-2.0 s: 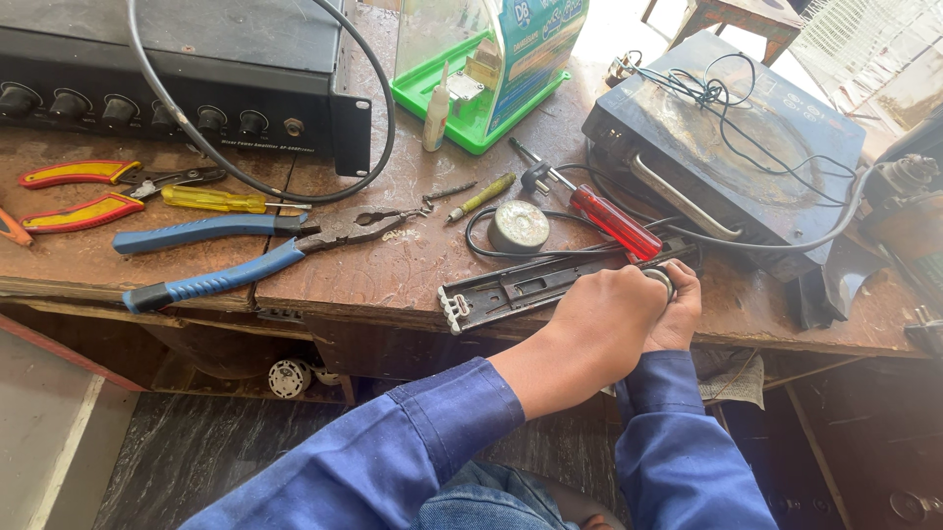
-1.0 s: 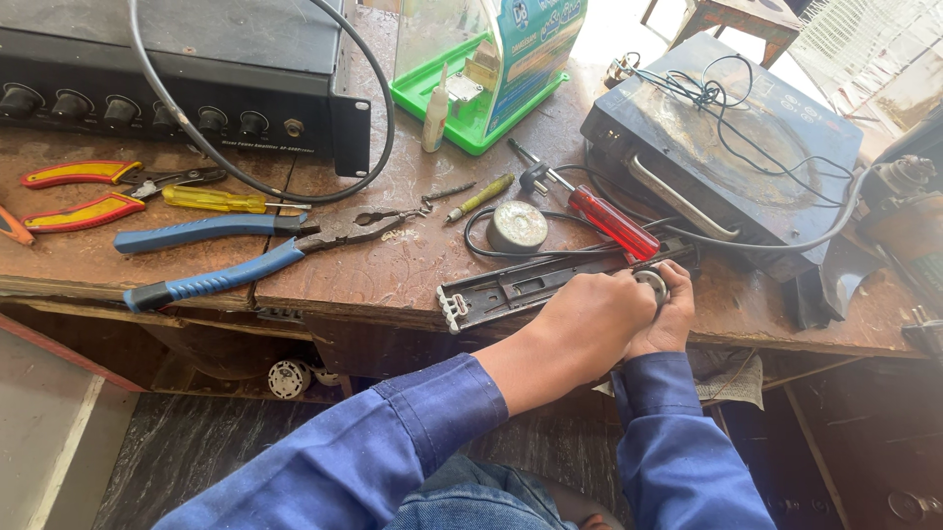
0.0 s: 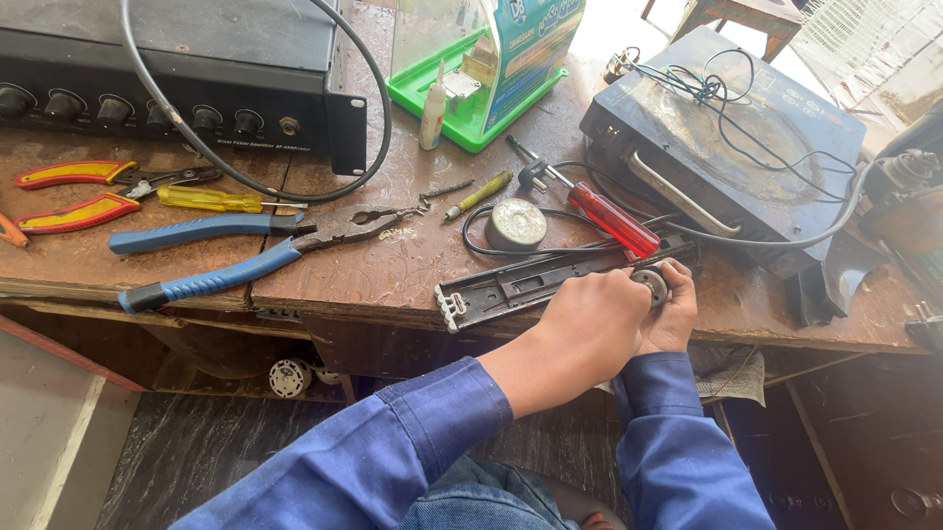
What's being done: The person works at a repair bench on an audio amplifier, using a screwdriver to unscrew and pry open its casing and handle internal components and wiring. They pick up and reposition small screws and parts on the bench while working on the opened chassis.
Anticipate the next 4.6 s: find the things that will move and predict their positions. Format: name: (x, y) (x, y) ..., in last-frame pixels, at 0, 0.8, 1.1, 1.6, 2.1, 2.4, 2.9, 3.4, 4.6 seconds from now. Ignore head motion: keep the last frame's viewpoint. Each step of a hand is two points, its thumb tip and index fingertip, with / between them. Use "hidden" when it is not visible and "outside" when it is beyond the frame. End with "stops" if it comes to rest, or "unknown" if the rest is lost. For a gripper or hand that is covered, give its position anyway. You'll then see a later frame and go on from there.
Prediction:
grey metal tube part with round flange: (650, 287) (653, 289) (653, 292) (653, 293) (653, 292) (651, 291) (655, 290) (651, 296) (618, 300)
left hand: (630, 320)/(626, 313) (630, 322)/(635, 311) (625, 323)/(623, 311) (635, 322)/(630, 312) (632, 320)/(626, 309) (629, 319)/(625, 308) (631, 321)/(630, 310) (628, 319)/(625, 307) (550, 229)/(532, 228)

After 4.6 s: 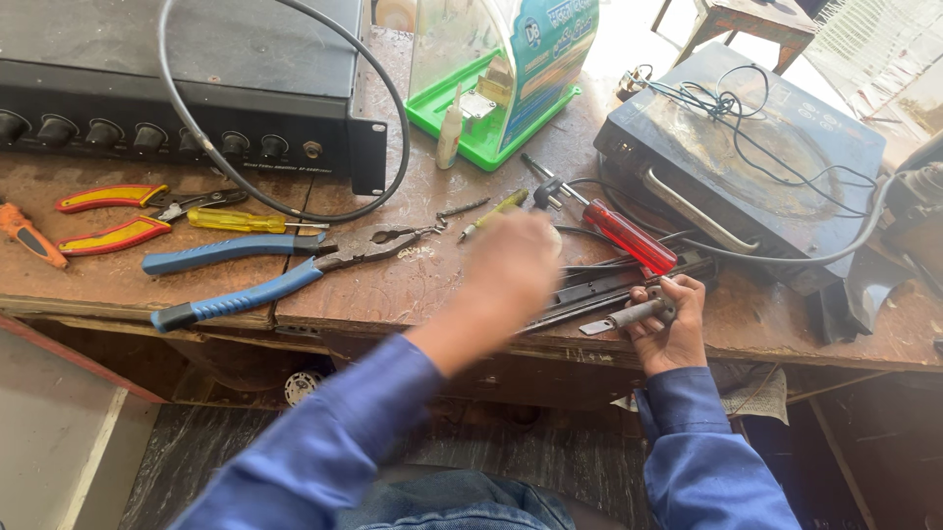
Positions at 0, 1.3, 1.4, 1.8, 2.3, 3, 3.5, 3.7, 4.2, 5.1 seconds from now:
small metal screw: (441, 224) hidden hidden hidden (650, 275) (645, 274) hidden hidden hidden hidden
left hand: (563, 242)/(545, 241) (438, 229)/(451, 193) (453, 223)/(464, 195) (638, 280)/(651, 265) (649, 284)/(650, 270) (642, 285)/(636, 256) (658, 284)/(626, 245) (652, 283)/(634, 253) (664, 282)/(612, 237) (669, 288)/(616, 238)

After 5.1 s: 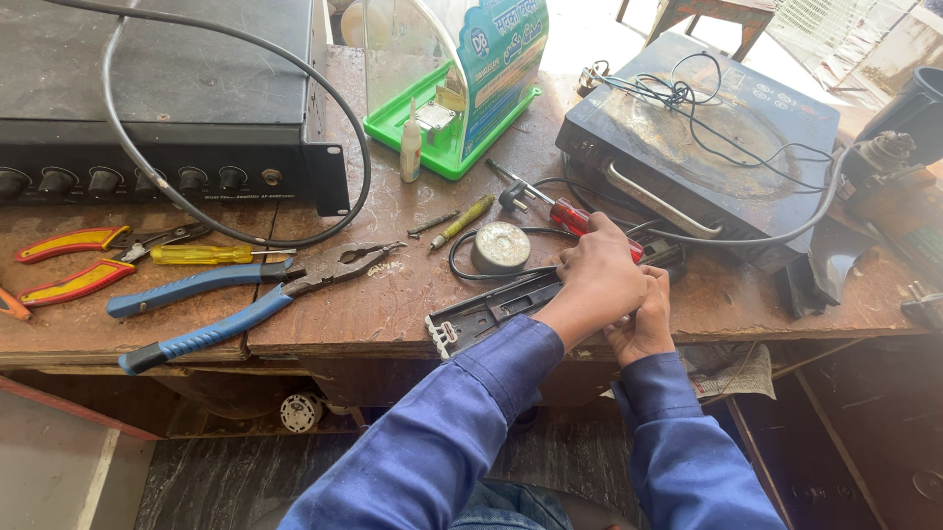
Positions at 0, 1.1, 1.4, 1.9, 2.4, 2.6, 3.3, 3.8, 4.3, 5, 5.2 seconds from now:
grey metal tube part with round flange: (625, 318) (626, 309) (625, 309) (630, 308) (626, 300) (626, 303) (616, 301) (605, 303) (595, 308) stops
left hand: (643, 278)/(589, 234) (632, 279)/(592, 237) (638, 273)/(594, 237) (629, 276)/(617, 240) (616, 274)/(610, 244) (624, 277)/(612, 247) (623, 261)/(581, 234) (620, 269)/(577, 231) (486, 197)/(478, 182) (476, 207)/(480, 178) (474, 187)/(481, 126)

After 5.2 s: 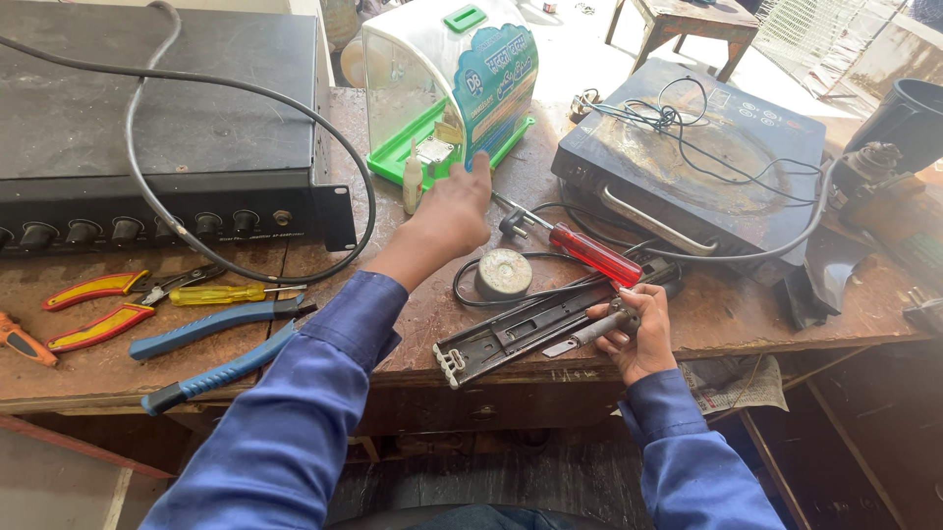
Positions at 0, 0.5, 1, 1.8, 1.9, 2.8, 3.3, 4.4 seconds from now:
red-handled screwdriver: (579, 246) (579, 246) (579, 246) (565, 238) (570, 227) (513, 260) (487, 341) (488, 383)
olive-yellow tester screwdriver: hidden (472, 221) (469, 259) stops
left hand: (474, 216)/(477, 158) (472, 211)/(451, 194) (522, 229)/(513, 214) (594, 298)/(627, 255) (597, 274)/(624, 236) (516, 272)/(496, 266) (454, 359)/(465, 334) (435, 403)/(456, 382)

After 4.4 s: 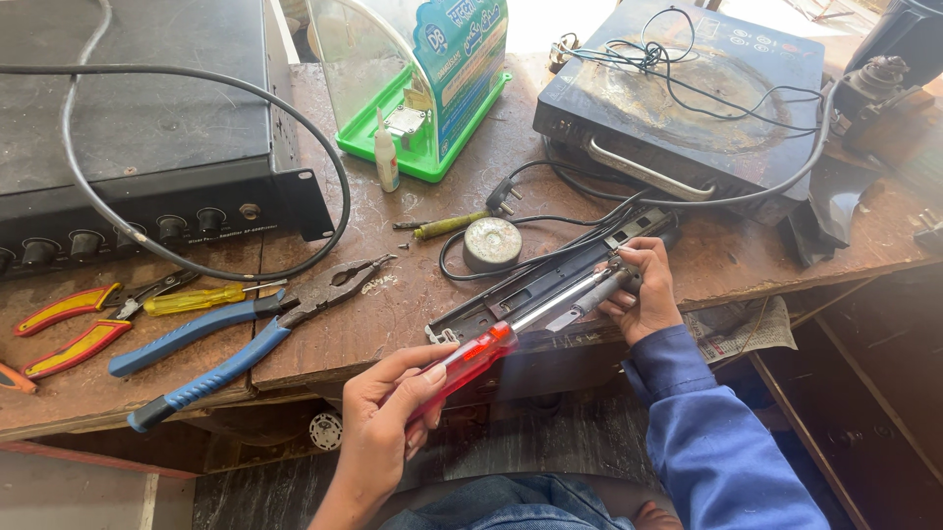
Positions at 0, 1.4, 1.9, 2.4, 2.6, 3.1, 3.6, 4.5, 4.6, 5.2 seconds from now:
red-handled screwdriver: (483, 349) (485, 343) (488, 354) (475, 323) (472, 317) (481, 311) (482, 310) (481, 295) stops
left hand: (436, 375)/(455, 352) (463, 384)/(450, 358) (460, 393)/(447, 363) (439, 358)/(412, 323) (425, 341)/(392, 301) (428, 338)/(386, 300) (425, 345)/(375, 298) (403, 335)/(375, 291) (404, 328)/(372, 287) (404, 340)/(372, 302)

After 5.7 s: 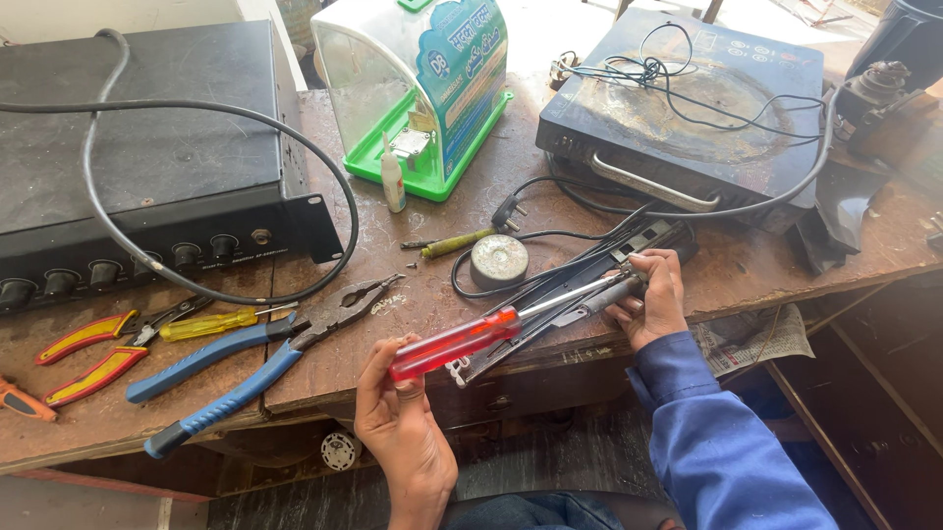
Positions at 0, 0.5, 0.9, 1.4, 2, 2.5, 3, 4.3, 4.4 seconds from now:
red-handled screwdriver: (482, 333) (483, 329) (483, 327) (486, 325) (485, 321) (485, 313) (488, 324) (482, 306) (482, 305)
left hand: (413, 369)/(390, 341) (401, 369)/(391, 338) (411, 364)/(388, 328) (404, 359)/(391, 327) (409, 362)/(391, 318) (397, 357)/(387, 314) (415, 356)/(390, 322) (397, 329)/(373, 295) (397, 332)/(372, 295)

